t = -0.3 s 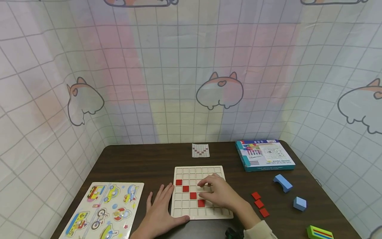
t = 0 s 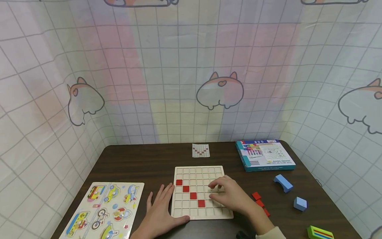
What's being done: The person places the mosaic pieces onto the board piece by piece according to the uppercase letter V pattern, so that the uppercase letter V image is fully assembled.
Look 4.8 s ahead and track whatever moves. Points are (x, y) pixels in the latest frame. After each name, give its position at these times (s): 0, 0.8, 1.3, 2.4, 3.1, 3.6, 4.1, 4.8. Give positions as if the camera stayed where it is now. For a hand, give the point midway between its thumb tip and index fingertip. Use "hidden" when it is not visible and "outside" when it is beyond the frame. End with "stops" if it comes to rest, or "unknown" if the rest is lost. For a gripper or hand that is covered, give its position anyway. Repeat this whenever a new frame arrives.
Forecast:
red square mosaic tile: (256, 196) (256, 196) (256, 196) (257, 198) (254, 200) (243, 194) (232, 189) (214, 192)
right hand: (208, 189) (229, 189) (240, 189) (248, 195) (247, 197) (237, 190) (226, 185) (210, 189)

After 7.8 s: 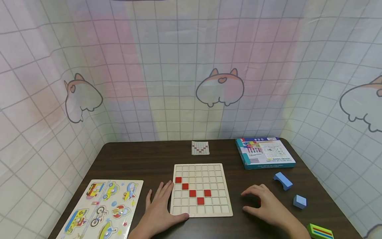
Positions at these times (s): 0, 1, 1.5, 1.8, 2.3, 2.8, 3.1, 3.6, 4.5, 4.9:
red square mosaic tile: hidden (264, 204) (265, 204) (260, 201) (250, 197) (241, 193) (236, 190) (225, 186) (213, 185) (214, 185)
right hand: (239, 197) (255, 202) (257, 202) (252, 199) (243, 195) (235, 190) (229, 188) (220, 184) (209, 183) (210, 183)

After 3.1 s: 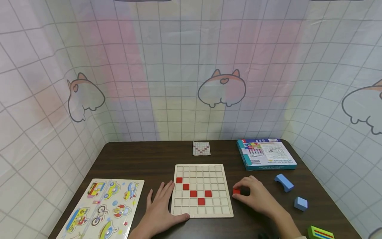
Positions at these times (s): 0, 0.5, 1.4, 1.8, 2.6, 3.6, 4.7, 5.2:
red square mosaic tile: (236, 191) (225, 187) (214, 185) stops
red square mosaic tile: hidden hidden (272, 214) (272, 214) (272, 214) (272, 214) (271, 216) (256, 209)
right hand: (230, 189) (221, 184) (210, 184) (211, 184) (225, 191) (250, 207) (265, 214) (249, 207)

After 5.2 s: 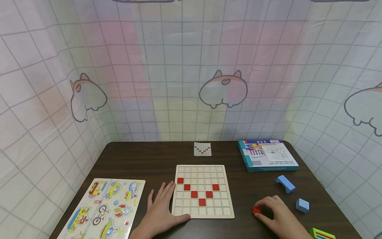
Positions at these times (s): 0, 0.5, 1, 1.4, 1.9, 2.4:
red square mosaic tile: (257, 210) (243, 201) (235, 195) (230, 191) (226, 186) (224, 183)
right hand: (250, 208) (238, 198) (231, 192) (226, 189) (222, 183) (220, 181)

